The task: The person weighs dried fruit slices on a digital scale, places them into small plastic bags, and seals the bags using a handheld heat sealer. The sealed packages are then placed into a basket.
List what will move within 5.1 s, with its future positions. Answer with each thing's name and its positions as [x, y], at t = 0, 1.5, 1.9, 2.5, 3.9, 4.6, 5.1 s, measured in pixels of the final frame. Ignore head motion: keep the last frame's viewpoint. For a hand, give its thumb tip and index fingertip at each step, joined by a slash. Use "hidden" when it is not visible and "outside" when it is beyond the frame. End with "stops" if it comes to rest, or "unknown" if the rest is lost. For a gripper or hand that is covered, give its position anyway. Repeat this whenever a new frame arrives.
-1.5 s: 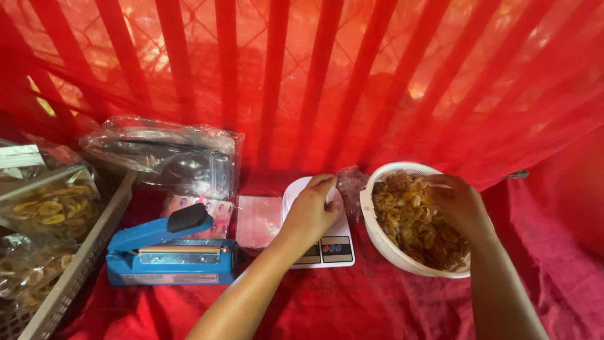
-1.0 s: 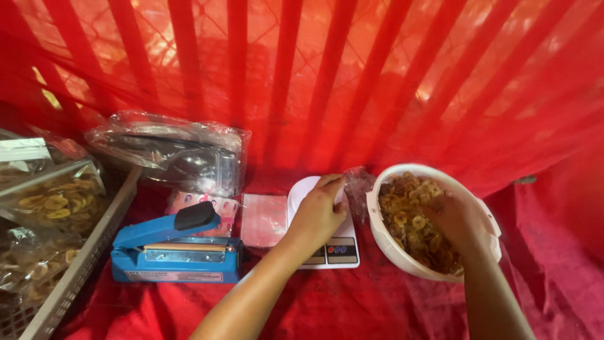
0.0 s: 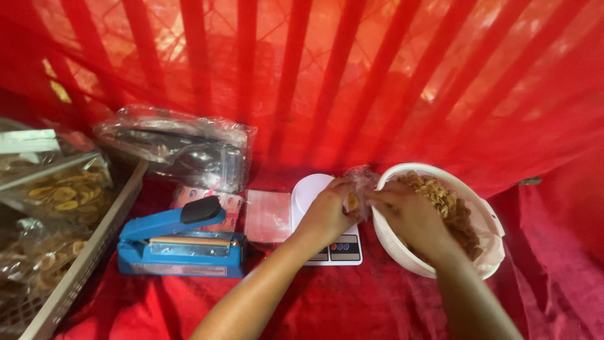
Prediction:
dried banana slice: hidden hidden hidden hidden hidden [427, 220] [364, 196]
right hand: [376, 203]/[370, 194] [414, 188]/[415, 182] [426, 196]/[426, 192] [417, 187]/[415, 182] [437, 219]/[439, 216] [427, 223]/[432, 222] [365, 203]/[367, 200]

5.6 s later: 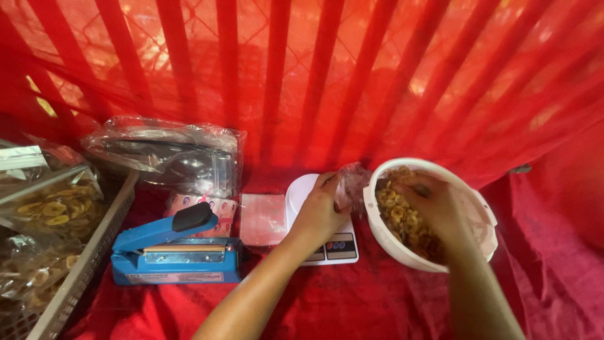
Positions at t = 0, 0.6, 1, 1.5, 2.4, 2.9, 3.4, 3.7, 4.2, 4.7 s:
right hand: [396, 193]/[399, 189] [418, 210]/[422, 208] [355, 197]/[360, 191] [408, 211]/[411, 209] [369, 197]/[371, 188] [406, 207]/[410, 204] [403, 201]/[391, 188] [395, 183]/[390, 178] [357, 197]/[351, 179] [400, 203]/[403, 199]

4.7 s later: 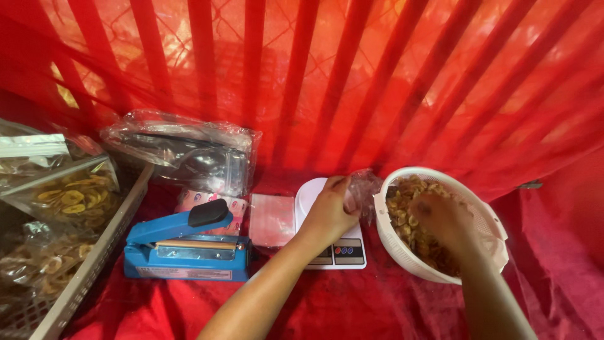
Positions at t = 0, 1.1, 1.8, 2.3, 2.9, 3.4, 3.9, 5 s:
small clear plastic bag: [353, 199] [355, 206] [341, 204] [344, 201] [348, 198] [348, 200] [347, 199] [352, 205]
left hand: [359, 211]/[350, 176] [353, 226]/[360, 198] [331, 206]/[337, 190] [334, 197]/[338, 185] [337, 195]/[347, 179] [339, 205]/[343, 197] [342, 195]/[346, 180] [346, 205]/[356, 189]
right hand: [410, 210]/[413, 207] [364, 200]/[364, 184] [440, 242]/[438, 221] [430, 256]/[460, 227] [421, 252]/[457, 216] [421, 250]/[457, 216] [422, 242]/[445, 214] [430, 206]/[429, 201]

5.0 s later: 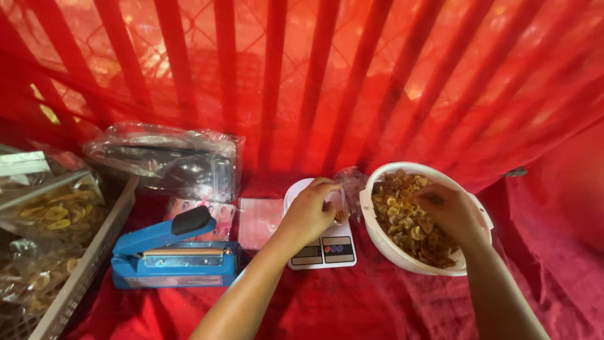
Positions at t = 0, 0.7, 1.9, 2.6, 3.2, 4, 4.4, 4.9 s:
right hand: [414, 201]/[413, 197] [394, 199]/[394, 189] [406, 201]/[404, 192] [421, 196]/[415, 195] [398, 193]/[390, 185] [406, 214]/[403, 210] [398, 215]/[401, 216] [394, 207]/[395, 205]

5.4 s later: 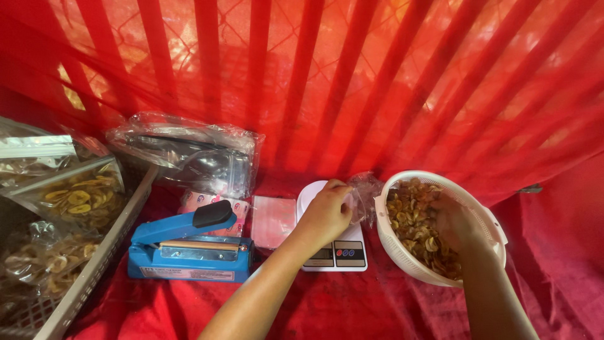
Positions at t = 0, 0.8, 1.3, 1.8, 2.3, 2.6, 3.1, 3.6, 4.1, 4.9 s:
small clear plastic bag: [355, 206] [355, 207] [344, 206] [349, 206] [348, 206] [342, 201] [347, 205] stops
left hand: [347, 206]/[352, 189] [352, 203]/[353, 191] [340, 205]/[346, 186] [342, 207]/[349, 187] [348, 209]/[353, 185] [342, 200]/[342, 178] [345, 206]/[349, 184] [346, 208]/[350, 184] [334, 197]/[339, 185] [335, 199]/[342, 188]
right hand: [434, 199]/[428, 195] [421, 205]/[415, 191] [394, 198]/[391, 190] [405, 230]/[405, 221] [366, 200]/[365, 190] [427, 210]/[429, 211] [423, 227]/[428, 230] [360, 206]/[358, 195] [419, 229]/[427, 217] [442, 205]/[439, 194]

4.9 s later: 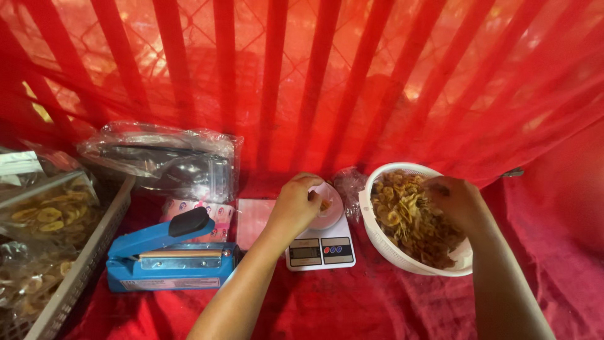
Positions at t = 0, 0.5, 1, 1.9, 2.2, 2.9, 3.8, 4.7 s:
left hand: [316, 195]/[323, 184] [319, 196]/[325, 183] [318, 196]/[324, 183] [321, 199]/[328, 184] [321, 202]/[330, 187] [321, 196]/[326, 178] [323, 199]/[329, 180] [332, 207]/[334, 190]
right hand: [424, 195]/[421, 184] [397, 218]/[402, 209] [400, 212]/[404, 209] [392, 226]/[397, 216] [393, 206]/[393, 200] [405, 200]/[409, 187] [415, 193]/[415, 189] [345, 191]/[344, 183]

